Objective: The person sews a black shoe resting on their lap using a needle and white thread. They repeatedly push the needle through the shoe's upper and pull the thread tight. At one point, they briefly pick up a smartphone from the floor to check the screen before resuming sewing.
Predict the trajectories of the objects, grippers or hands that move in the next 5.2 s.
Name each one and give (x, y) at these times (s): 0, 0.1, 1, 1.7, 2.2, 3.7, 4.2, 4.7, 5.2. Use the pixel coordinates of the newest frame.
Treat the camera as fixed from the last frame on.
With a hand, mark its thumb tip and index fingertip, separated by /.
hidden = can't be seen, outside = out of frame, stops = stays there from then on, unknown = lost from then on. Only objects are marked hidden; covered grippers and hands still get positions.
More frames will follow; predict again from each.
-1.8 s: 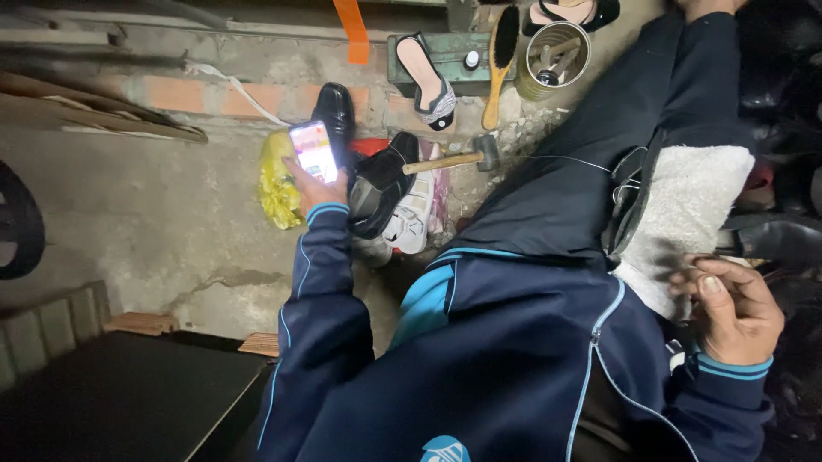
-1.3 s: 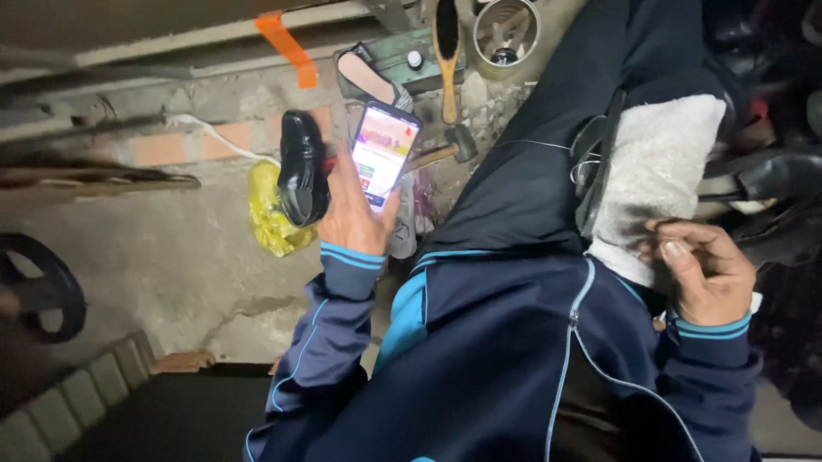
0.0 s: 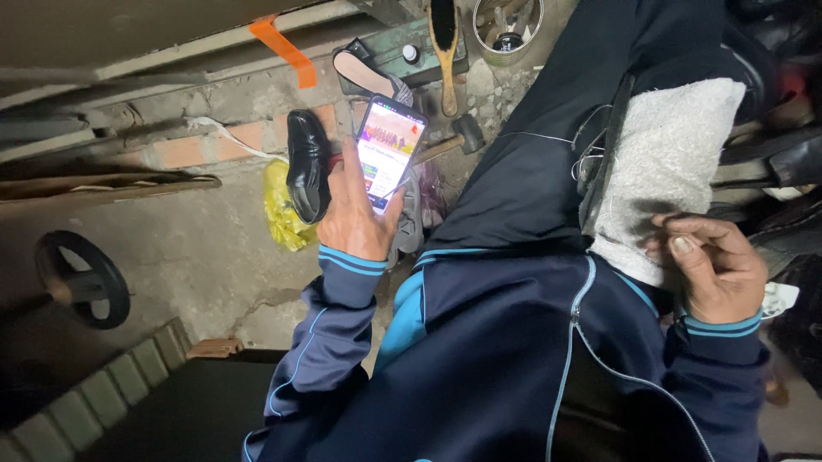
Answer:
smartphone: (387, 151) (385, 152) (392, 155) (392, 156) (334, 141) (315, 181) (314, 182) (318, 181) (321, 185)
left hand: (399, 190)/(347, 145) (399, 190)/(347, 145) (400, 192)/(351, 146) (401, 194)/(351, 146) (358, 170)/(300, 138) (344, 181)/(298, 196) (346, 183)/(301, 198) (343, 187)/(311, 191) (321, 189)/(291, 201)
right hand: (673, 239)/(676, 229) (674, 239)/(676, 229) (674, 237)/(677, 228) (674, 237)/(676, 229) (669, 237)/(671, 227) (671, 238)/(670, 229) (672, 237)/(671, 228) (673, 234)/(673, 226) (692, 227)/(688, 219)

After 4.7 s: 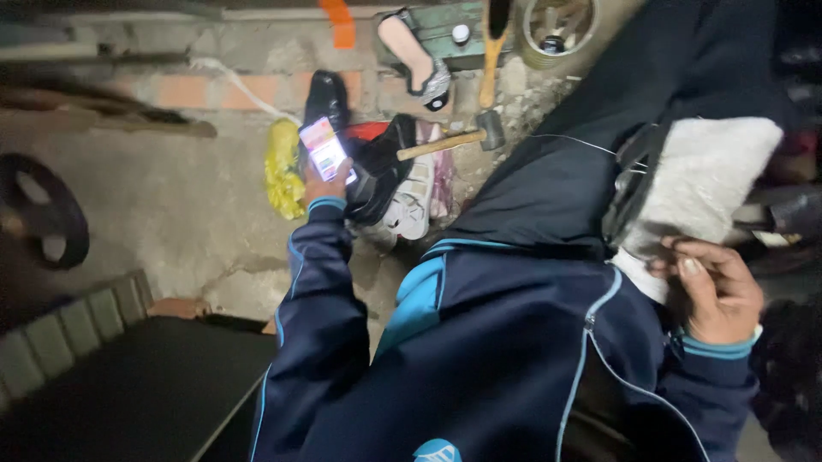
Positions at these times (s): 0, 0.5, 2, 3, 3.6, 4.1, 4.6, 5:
black sandal with white stitching: (635, 182) (635, 182) (635, 182) (718, 160) (742, 158) (756, 164) (786, 155) (785, 157)
sewing awl needle: hidden hidden hidden (594, 172) (632, 138) hidden hidden hidden
white thread: (593, 145) (593, 145) (593, 145) (581, 160) (609, 152) (602, 167) (551, 140) (595, 191)
left hand: (348, 161)/(313, 160) (325, 159)/(289, 166) (594, 190)/(581, 207) (582, 165)/(582, 158) (631, 138)/(638, 132) (630, 151)/(631, 148) (634, 192)/(645, 176) (614, 189)/(628, 182)
right hand: (682, 258)/(682, 250) (703, 254)/(698, 245) (668, 204)/(672, 189) (674, 200)/(686, 180) (664, 178)/(651, 190) (660, 215)/(672, 197) (675, 227)/(685, 186) (668, 232)/(658, 204)

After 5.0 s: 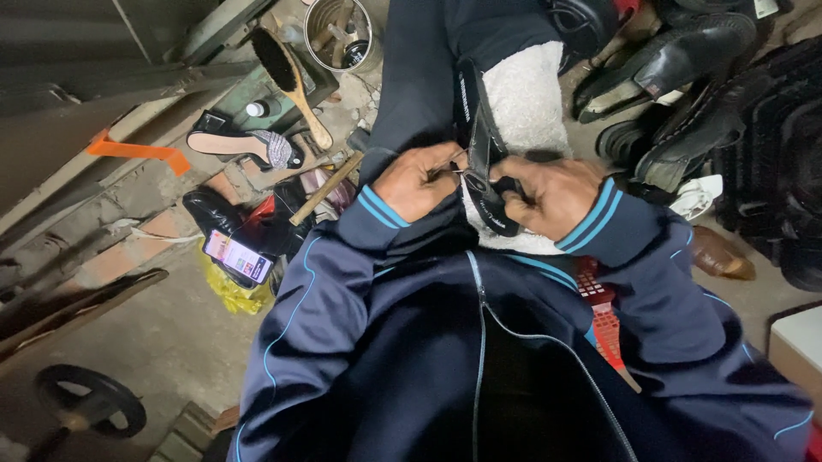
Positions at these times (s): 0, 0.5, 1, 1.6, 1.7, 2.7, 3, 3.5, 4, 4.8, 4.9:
black sandal with white stitching: (480, 148) (437, 160) (437, 160) (437, 160) (437, 160) (437, 160) (437, 160) (437, 160) (448, 196) (539, 146) (550, 143)
sewing awl needle: hidden (437, 182) (91, 299) hidden hidden hidden (423, 183) (434, 198) (454, 207) (505, 139) (536, 118)
white thread: (459, 171) (465, 170) (341, 199) (334, 193) (379, 175) (421, 179) (435, 184) (373, 191) (384, 187) (445, 164) (445, 164)
left hand: (453, 176)/(466, 160) (460, 177)/(463, 173) (153, 278)/(161, 281) (288, 199)/(259, 172) (403, 230)/(395, 176) (324, 198)/(315, 178) (423, 196)/(423, 178) (429, 206)/(443, 188) (449, 212)/(468, 190) (480, 181)/(497, 139) (505, 161)/(522, 133)
right hand: (511, 197)/(495, 171) (486, 173)/(480, 161) (446, 153)/(431, 114) (414, 276)/(387, 206) (394, 302)/(364, 252) (485, 183)/(484, 147) (482, 170)/(478, 169) (550, 202)/(538, 215) (471, 241)/(512, 229) (527, 179)/(533, 193) (531, 178)/(530, 182)

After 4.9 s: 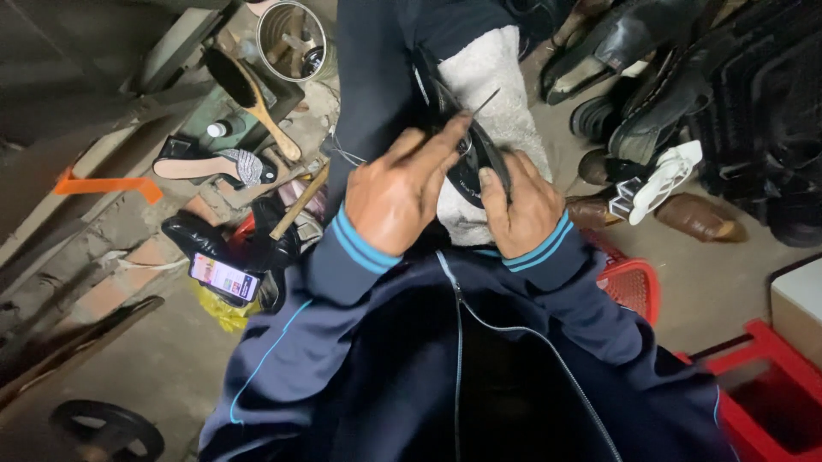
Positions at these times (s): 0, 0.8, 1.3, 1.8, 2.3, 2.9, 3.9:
black sandal with white stitching: (467, 139) (463, 123) (480, 100) (490, 100) (492, 107) (491, 112) (423, 132)
sewing awl needle: (478, 109) (478, 136) (456, 204) (462, 239) (463, 252) (446, 218) hidden
left hand: (452, 156)/(467, 125) (448, 185)/(478, 136) (448, 216)/(504, 161) (444, 244)/(515, 188) (446, 254)/(518, 199) (439, 227)/(489, 178) (386, 156)/(428, 148)
right hand: (486, 169)/(489, 172) (519, 156)/(510, 139) (576, 144)/(554, 123) (599, 171)/(573, 138) (599, 188)/(576, 149) (559, 185)/(553, 151) (434, 182)/(452, 157)

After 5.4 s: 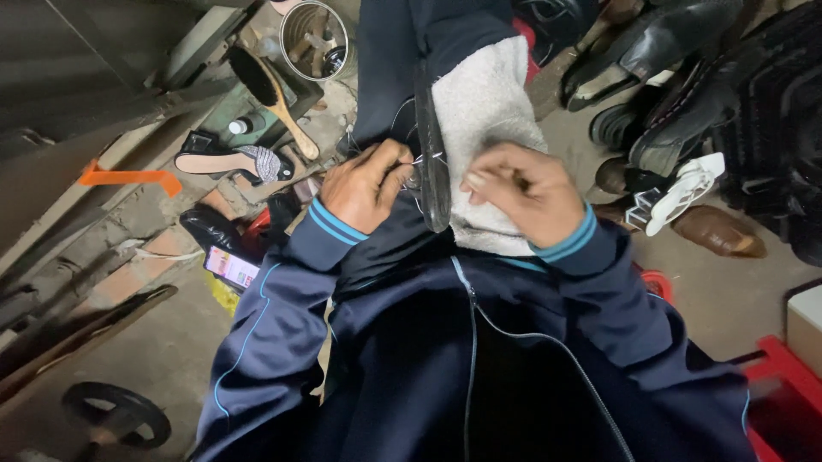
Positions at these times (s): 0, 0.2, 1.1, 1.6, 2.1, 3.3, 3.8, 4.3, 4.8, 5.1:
black sandal with white stitching: (429, 148) (429, 148) (429, 148) (429, 148) (424, 150) (425, 145) (429, 148) (464, 156) (448, 149) (433, 151)
sewing awl needle: (414, 163) (411, 163) (360, 191) (360, 197) (387, 222) hidden hidden (152, 285) (418, 187) (417, 190)
white thread: (430, 158) (431, 156) (396, 171) (395, 174) (384, 175) (394, 166) (393, 171) (332, 200) (433, 167) (523, 177)
left hand: (407, 169)/(410, 163) (413, 172)/(411, 162) (386, 195)/(356, 188) (384, 183)/(376, 177) (412, 209)/(415, 218) (409, 183)/(409, 171) (408, 202)/(422, 201) (162, 284)/(159, 309) (424, 201)/(413, 163) (413, 209)/(422, 192)
right hand: (470, 180)/(463, 178) (451, 156)/(439, 145) (473, 183)/(457, 185) (453, 226)/(454, 224) (420, 220)/(439, 173) (424, 213)/(441, 164) (431, 212)/(445, 165) (482, 200)/(491, 159) (463, 205)/(481, 167) (554, 174)/(559, 199)

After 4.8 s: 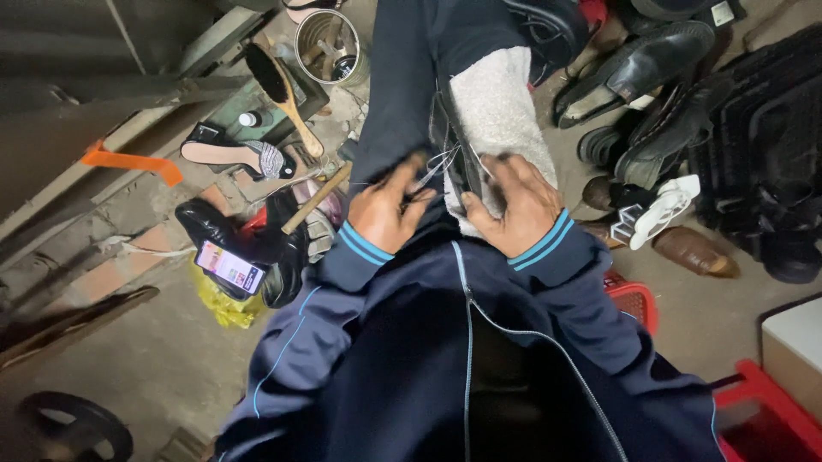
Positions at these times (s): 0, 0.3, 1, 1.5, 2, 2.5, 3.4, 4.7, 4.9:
black sandal with white stitching: (455, 144) (440, 144) (459, 146) (485, 131) (502, 123) (499, 122) (461, 128) (438, 143) (438, 143)
sewing awl needle: (424, 180) (423, 181) (435, 167) (445, 156) (475, 143) (472, 147) hidden (412, 158) (413, 159)
white thread: (439, 160) (526, 169) (494, 186) (470, 149) (413, 143) (413, 143) (413, 143) (479, 154) (434, 153)
left hand: (428, 193)/(420, 156) (418, 199)/(428, 183) (456, 198)/(471, 173) (439, 192)/(439, 147) (479, 166)/(503, 143) (476, 177)/(503, 147) (414, 174)/(453, 157) (406, 163)/(418, 145) (398, 172)/(415, 149)
right hand: (467, 198)/(484, 163) (554, 165)/(557, 192) (466, 212)/(486, 174) (513, 158)/(505, 165) (540, 146)/(517, 150) (531, 143)/(513, 147) (476, 181)/(487, 150) (523, 163)/(526, 156) (541, 135)/(539, 120)

